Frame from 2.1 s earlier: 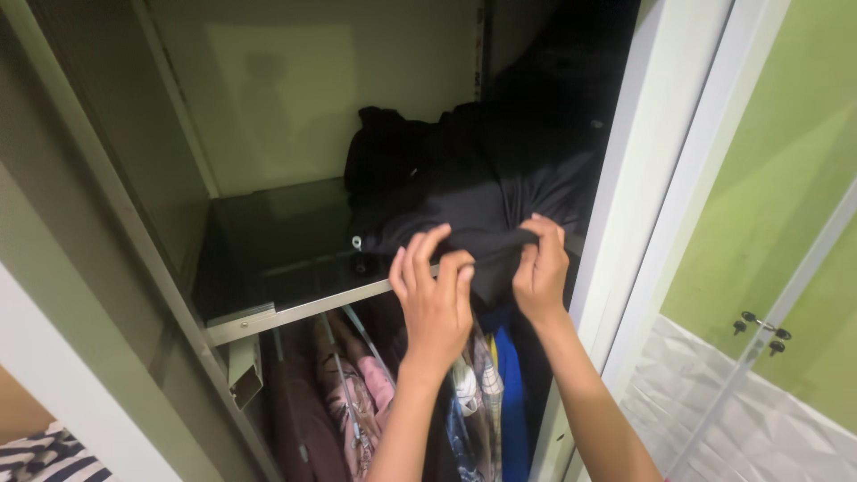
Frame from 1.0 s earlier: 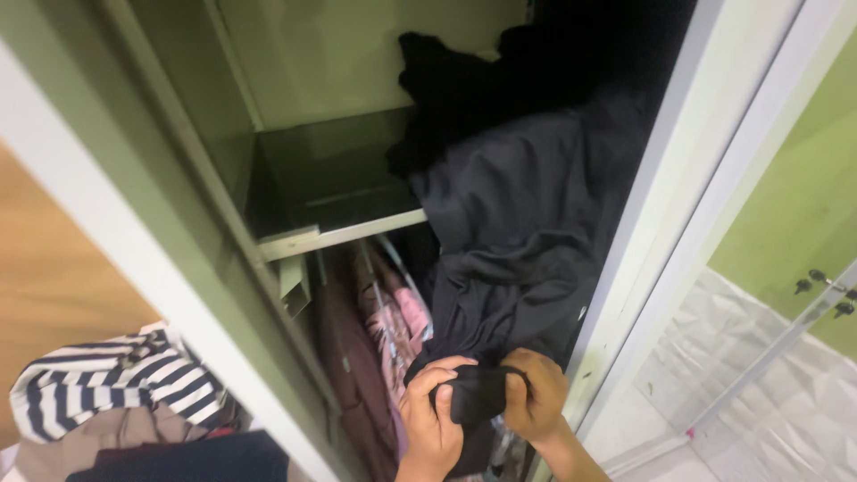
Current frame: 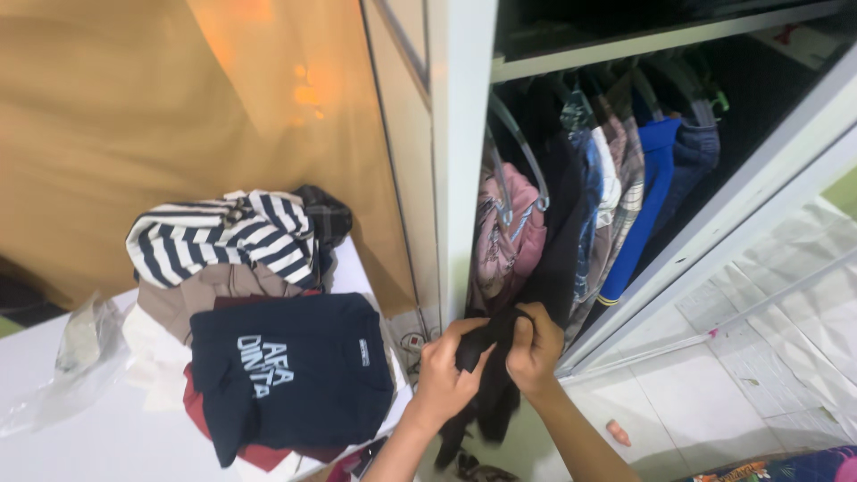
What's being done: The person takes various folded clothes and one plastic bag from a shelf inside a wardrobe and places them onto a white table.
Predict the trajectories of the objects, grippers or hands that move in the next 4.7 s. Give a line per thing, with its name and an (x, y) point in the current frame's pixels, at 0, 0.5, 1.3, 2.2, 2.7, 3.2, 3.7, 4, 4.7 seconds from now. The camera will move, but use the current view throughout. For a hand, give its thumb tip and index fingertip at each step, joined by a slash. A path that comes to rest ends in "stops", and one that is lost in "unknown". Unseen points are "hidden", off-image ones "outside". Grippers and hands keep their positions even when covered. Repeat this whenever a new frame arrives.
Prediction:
plain black garment: (489, 375) (447, 353) (253, 317) (270, 323) (268, 331) stops
left hand: (489, 343)/(483, 320) (421, 320)/(416, 307) (167, 307)/(151, 300) (303, 350)/(291, 323) (317, 335)/(302, 309) (425, 329)/(408, 303) (500, 332)/(501, 320) (532, 347)/(542, 337) (691, 164)/(694, 127)
right hand: (522, 317)/(514, 312) (458, 347)/(470, 312) (340, 312)/(321, 285) (330, 357)/(314, 322) (327, 347)/(329, 309) (434, 349)/(431, 322) (528, 312)/(528, 298) (561, 293)/(563, 277) (755, 94)/(762, 72)

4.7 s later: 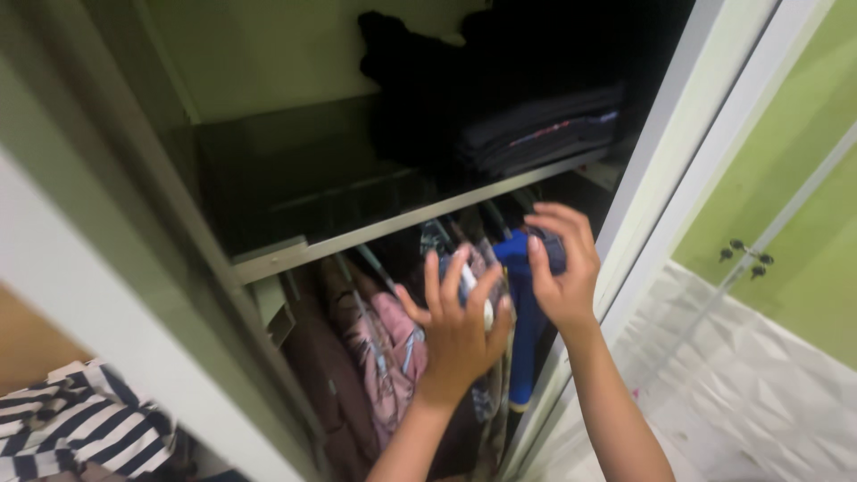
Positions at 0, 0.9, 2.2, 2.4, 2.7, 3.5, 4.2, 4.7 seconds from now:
black T-shirt with white tag: (522, 87) (532, 66) (428, 258) (417, 277) (399, 309) outside outside outside
left hand: (506, 299)/(495, 268) (488, 110)/(483, 110) (373, 423)/(382, 396) (352, 456)/(363, 424) (358, 476)/(359, 450) outside outside outside
right hand: (534, 236)/(533, 219) (537, 105)/(535, 84) (455, 331)/(464, 322) (447, 367)/(456, 358) (457, 392)/(459, 385) outside/(416, 471) outside outside

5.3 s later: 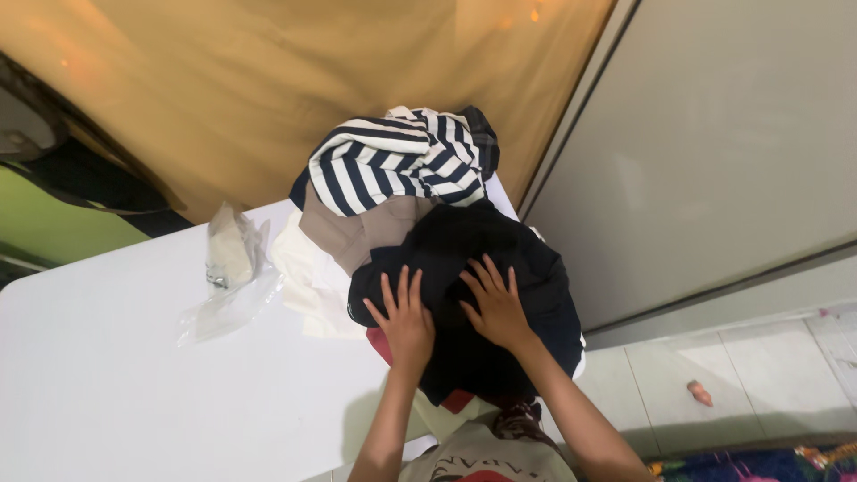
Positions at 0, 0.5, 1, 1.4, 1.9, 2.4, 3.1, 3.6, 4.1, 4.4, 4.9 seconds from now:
left hand: (421, 310)/(417, 273) (420, 306)/(417, 278) (589, 315)/(569, 281) (782, 355)/(783, 328) outside outside outside outside outside outside outside
right hand: (464, 305)/(464, 275) (482, 316)/(481, 279) (650, 347)/(676, 332) (844, 352)/outside outside outside outside outside outside outside outside

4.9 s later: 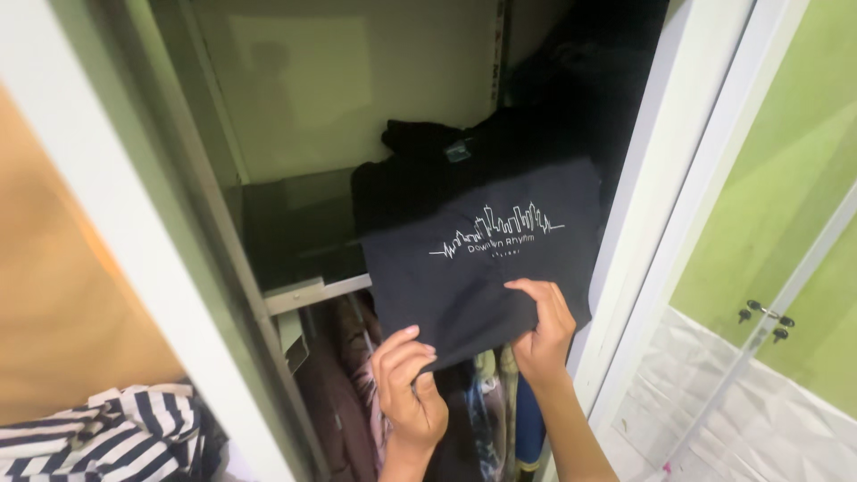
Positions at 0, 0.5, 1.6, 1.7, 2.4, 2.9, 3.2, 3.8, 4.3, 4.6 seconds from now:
black T-shirt with skyline print: (479, 241) (427, 342) outside outside outside outside outside stops
left hand: (428, 366)/(428, 356) outside/(359, 478) outside outside outside outside outside outside outside outside
right hand: (506, 301)/(514, 284) (481, 429)/(475, 408) outside outside outside/(146, 455) outside outside outside outside (395, 477)/(400, 439)

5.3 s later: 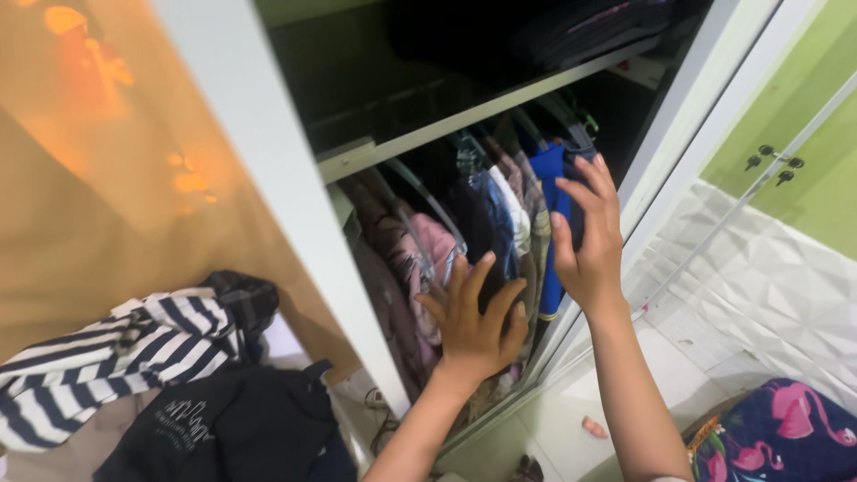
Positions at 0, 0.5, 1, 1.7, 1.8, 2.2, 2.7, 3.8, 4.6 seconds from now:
black T-shirt with white GROUP lettering: (583, 20) (583, 20) outside outside outside outside (551, 109) (489, 311) outside
left hand: (518, 306)/(519, 283) (572, 141)/(571, 110) (594, 61)/(576, 15) outside outside outside (519, 227)/(512, 218) (455, 377)/(453, 364) outside/(221, 457)
right hand: (554, 213)/(562, 184) (646, 38)/(636, 5) outside outside outside (670, 24)/outside (576, 157)/(598, 126) (551, 339)/(574, 322) (363, 473)/(376, 440)

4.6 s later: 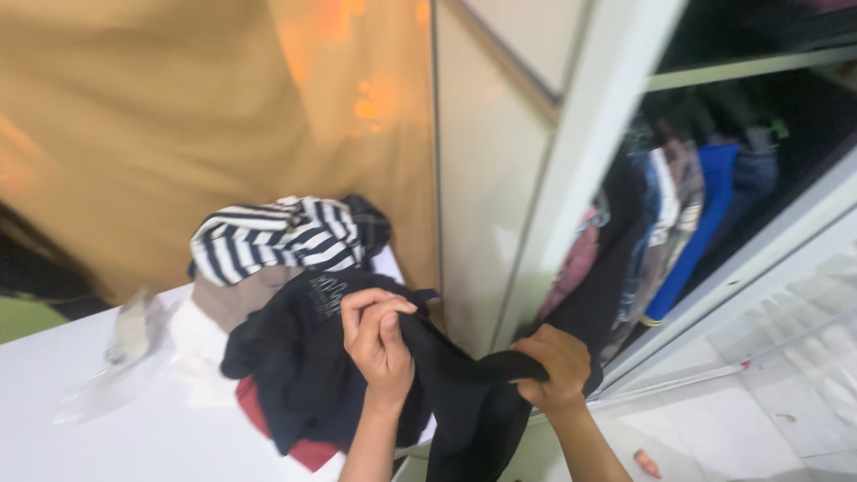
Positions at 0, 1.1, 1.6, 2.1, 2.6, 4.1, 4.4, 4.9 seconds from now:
black T-shirt with white GROUP lettering: (475, 395) (315, 312) (321, 318) stops
left hand: (394, 308)/(409, 306) (298, 310)/(276, 289) (305, 310)/(297, 275) (397, 288)/(385, 260) (563, 318)/(566, 301) (786, 14)/(772, 5) (785, 14)/outside outside
right hand: (506, 361)/(517, 342) (344, 277)/(348, 239) (365, 298)/(369, 262) (438, 314)/(438, 293) (630, 309)/(636, 297) (831, 2)/(847, 10) outside outside

